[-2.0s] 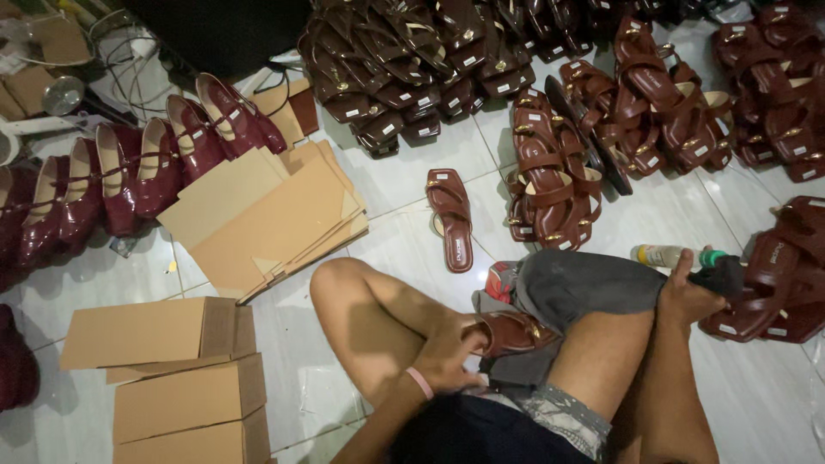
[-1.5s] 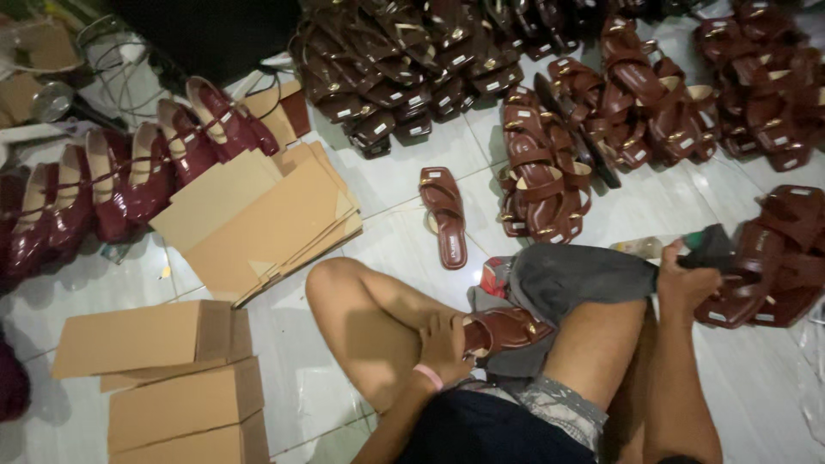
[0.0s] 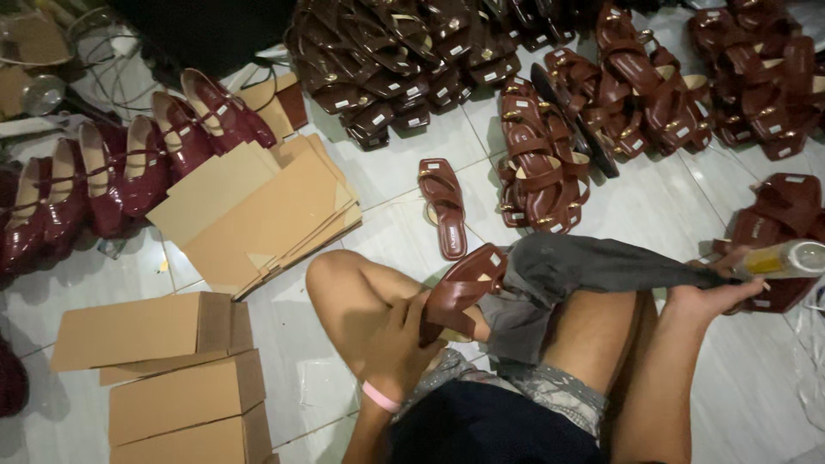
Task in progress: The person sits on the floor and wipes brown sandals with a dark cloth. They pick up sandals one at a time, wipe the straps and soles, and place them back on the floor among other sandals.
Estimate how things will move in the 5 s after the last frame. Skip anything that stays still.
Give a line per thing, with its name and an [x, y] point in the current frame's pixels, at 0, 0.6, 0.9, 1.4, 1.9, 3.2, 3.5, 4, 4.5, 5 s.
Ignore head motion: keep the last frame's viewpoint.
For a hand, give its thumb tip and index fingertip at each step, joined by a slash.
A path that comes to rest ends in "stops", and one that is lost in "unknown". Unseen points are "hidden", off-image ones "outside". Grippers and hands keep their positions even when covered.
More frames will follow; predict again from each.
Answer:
brown sandal with gold toe ring: [456, 294] [524, 301] [526, 285] [516, 288] [503, 287] [500, 305] [507, 310] [507, 307] [493, 310] [446, 316]
dark gray cloth: [580, 268] [595, 257] [602, 258] [577, 319] [539, 311] [549, 332] [544, 325] [537, 311] [537, 310] [518, 304]
clear bottle with green cap: [780, 260] [658, 205] [646, 214] stops
left hand: [443, 347]/[426, 296] [493, 342]/[488, 296] [510, 333]/[494, 298] [505, 342]/[482, 290] [483, 361]/[470, 297] [476, 332]/[489, 310] [482, 328]/[494, 313] [484, 320]/[503, 283] [475, 318]/[489, 303] [457, 339]/[443, 304]
right hand: [783, 277]/[754, 242] [672, 193]/[693, 206] [668, 231]/[677, 225] [573, 345]/[570, 325] [550, 366]/[555, 359] [556, 358]/[554, 351] [529, 360]/[522, 343] [526, 353]/[513, 340] [526, 354]/[516, 330] [567, 310]/[523, 290]

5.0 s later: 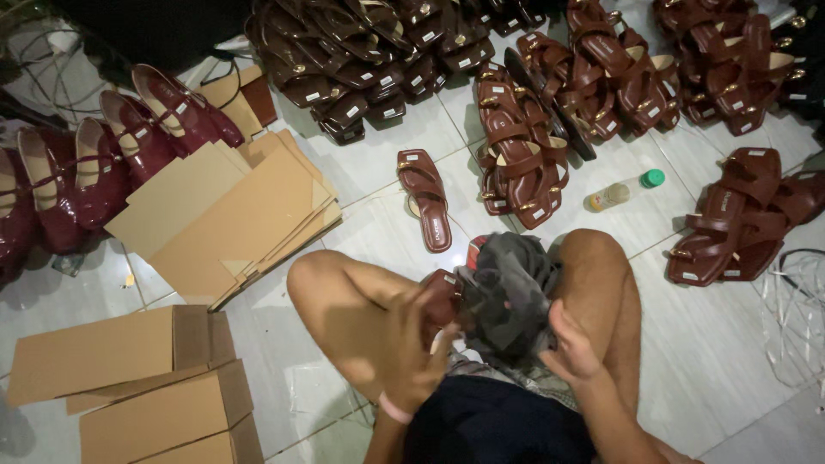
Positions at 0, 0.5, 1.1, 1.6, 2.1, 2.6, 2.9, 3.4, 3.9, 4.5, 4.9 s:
brown sandal with gold toe ring: [436, 309] [434, 314] [432, 320] [432, 320] [432, 320] [433, 313] [459, 295] [518, 277] [535, 262] [529, 265] [513, 287]
dark gray cloth: [507, 291] [530, 299] [540, 302] [582, 309] [589, 293] [579, 234] [567, 231] [590, 228] [610, 219] [606, 254] [579, 308]
clear bottle with green cap: [623, 191] [623, 191] [623, 191] [623, 191] [623, 191] [640, 183] [641, 189] [746, 209] [673, 187] [649, 194] [649, 194]
left hand: [449, 331]/[432, 297] [508, 267]/[490, 258] [496, 221]/[484, 224] [565, 317]/[589, 291] [555, 300]/[538, 271] [436, 358]/[394, 307] [461, 349]/[431, 311] [498, 295]/[504, 299] [517, 294]/[522, 285] [519, 298]/[488, 245] [447, 312]/[474, 256]
right hand: [556, 294]/[511, 277] [583, 293]/[568, 290] [580, 364]/[575, 322] [592, 335]/[614, 302] [644, 287]/[619, 275] [640, 190]/[671, 183] [634, 180]/[655, 178] [761, 213]/[733, 204] [711, 166]/[725, 192] [637, 262]/[639, 254] [521, 313]/[552, 283]

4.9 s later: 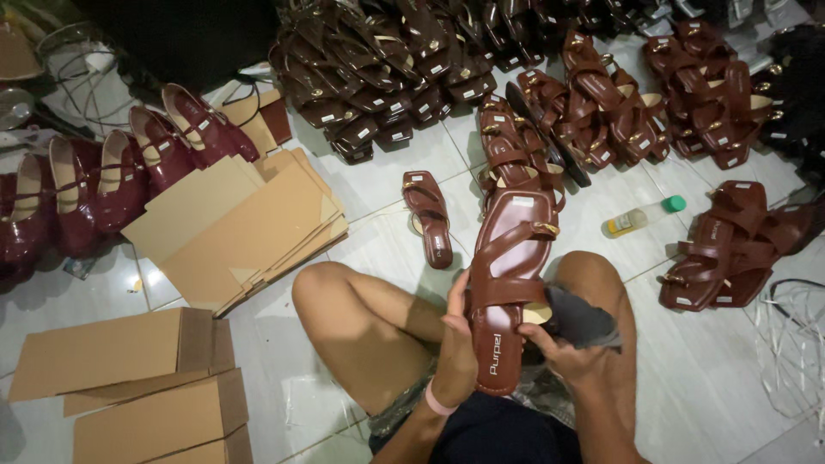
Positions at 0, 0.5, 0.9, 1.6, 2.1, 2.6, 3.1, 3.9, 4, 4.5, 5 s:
brown sandal with gold toe ring: [508, 289] [441, 315] [444, 320] [447, 315] [448, 314] [455, 306] [450, 315] [431, 318] [427, 318] [411, 323] [411, 321]
dark gray cloth: [574, 322] [514, 322] [509, 322] [511, 320] [510, 322] [512, 331] [512, 330] [504, 326] stops
left hand: [447, 315]/[473, 268] [454, 327]/[417, 294] [447, 327]/[448, 299] [448, 339]/[425, 282] [455, 345]/[430, 299] [458, 359]/[450, 309] [453, 359]/[445, 314] [436, 362]/[414, 324] [435, 363]/[411, 327] [423, 367]/[400, 338] [437, 361]/[409, 338]
right hand: [518, 326]/[548, 298] [491, 363]/[490, 354] [481, 367]/[478, 357] [478, 361]/[480, 358] [473, 365]/[469, 358] [502, 395]/[502, 381] [494, 397]/[507, 384] [466, 382]/[468, 371] [458, 379]/[464, 375] [437, 375]/[450, 378] [444, 369]/[455, 371]

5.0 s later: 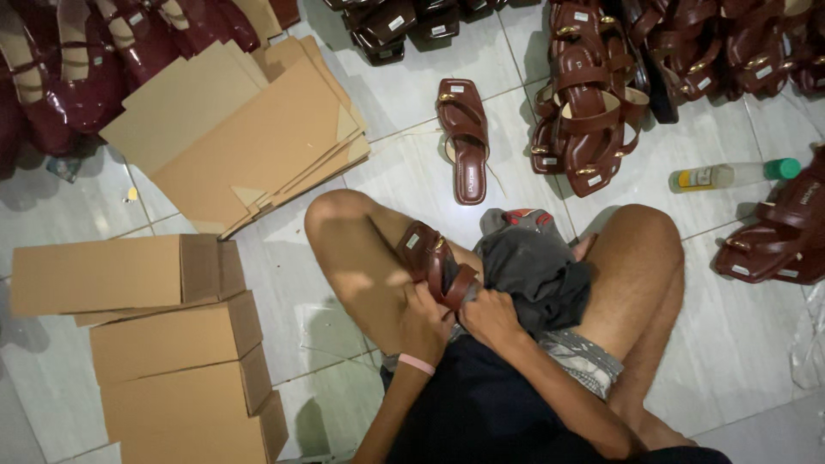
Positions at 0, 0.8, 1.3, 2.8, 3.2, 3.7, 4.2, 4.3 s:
brown sandal with gold toe ring: [436, 268] [453, 262] [457, 269] [456, 266] [469, 266] [483, 276] [495, 287] [494, 286]
dark gray cloth: [532, 273] [536, 268] [535, 270] [534, 268] [544, 261] [555, 259] [556, 262] [562, 261]
left hand: [457, 307]/[430, 280] [449, 273]/[425, 233] [449, 286]/[439, 241] [455, 281]/[438, 243] [459, 294]/[447, 253] [473, 307]/[450, 254] [477, 319]/[473, 268] [480, 321]/[474, 269]
right hand: [462, 310]/[473, 312] [505, 318]/[511, 315] [498, 323]/[502, 318] [479, 303]/[488, 305] [531, 296]/[522, 271] [536, 300]/[537, 284] [527, 315]/[536, 294] [529, 318]/[540, 296]

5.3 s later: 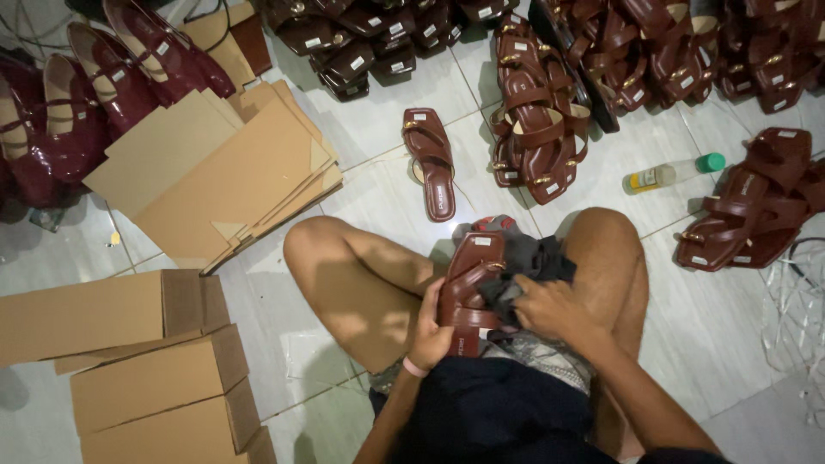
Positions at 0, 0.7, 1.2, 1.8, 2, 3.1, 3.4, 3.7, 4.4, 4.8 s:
brown sandal with gold toe ring: [470, 295] [477, 300] [473, 294] [478, 319] [477, 323] [476, 321] [468, 318] [453, 314] [448, 292] [450, 292]
dark gray cloth: [531, 271] [535, 277] [528, 275] [543, 282] [541, 278] [538, 264] [527, 277] [521, 271] [518, 271] [516, 264]
left hand: [456, 321]/[448, 279] [473, 314]/[456, 284] [466, 322]/[448, 287] [463, 321]/[456, 293] [458, 327]/[453, 296] [455, 333]/[449, 291] [453, 322]/[449, 287] [444, 326]/[435, 283] [454, 303]/[424, 269] [453, 313]/[431, 272]
right hand: [522, 313]/[526, 308] [518, 317]/[523, 308] [516, 320]/[512, 301] [543, 314]/[540, 310] [535, 301]/[547, 294] [555, 301]/[562, 279] [525, 323]/[523, 308] [518, 313]/[529, 291] [503, 310]/[510, 284] [481, 303]/[500, 308]

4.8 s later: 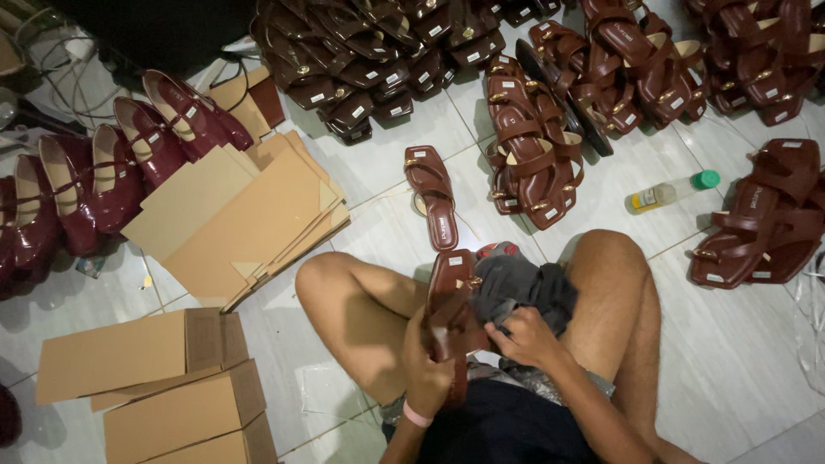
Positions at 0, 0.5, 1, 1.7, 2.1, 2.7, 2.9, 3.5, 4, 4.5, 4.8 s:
brown sandal with gold toe ring: [450, 322] [432, 311] [410, 274] [394, 211] stops
dark gray cloth: [522, 291] [515, 294] [524, 291] [576, 241] [575, 232] [578, 225] [573, 222] [567, 221] [564, 221] [527, 271] [486, 283]
clear bottle with green cap: [672, 192] [672, 192] [672, 192] [672, 187] [674, 174] [678, 204] [676, 194] [665, 188] [655, 183] stops
brown sandal with gold toe ring: [513, 115] [513, 115] [513, 115] [513, 115] [518, 109] [425, 148] [412, 249] [365, 243] [427, 252] [404, 297] [395, 289]
brown sandal with gold toe ring: [536, 177] [536, 177] [536, 177] [536, 177] [538, 164] [481, 230] [452, 348] [443, 320] [450, 284] stops
left hand: [454, 344]/[430, 304] [443, 328]/[411, 293] [410, 282]/[388, 265] [524, 173]/[483, 150] [556, 126]/[513, 122] [424, 185]/[422, 149] [419, 298]/[431, 258] [312, 282]/[377, 243] [397, 268]/[456, 247] [386, 299]/[420, 277] [379, 315]/[403, 290]
right hand: [489, 332]/[509, 337] [515, 300]/[515, 303] [563, 265]/[569, 265] [659, 192]/[705, 186] [667, 161]/[696, 167] [706, 187]/[692, 201] [744, 184]/[722, 207] [731, 194]/[710, 213] [671, 169]/[685, 175] [485, 334]/[484, 328] [435, 351]/[442, 344]

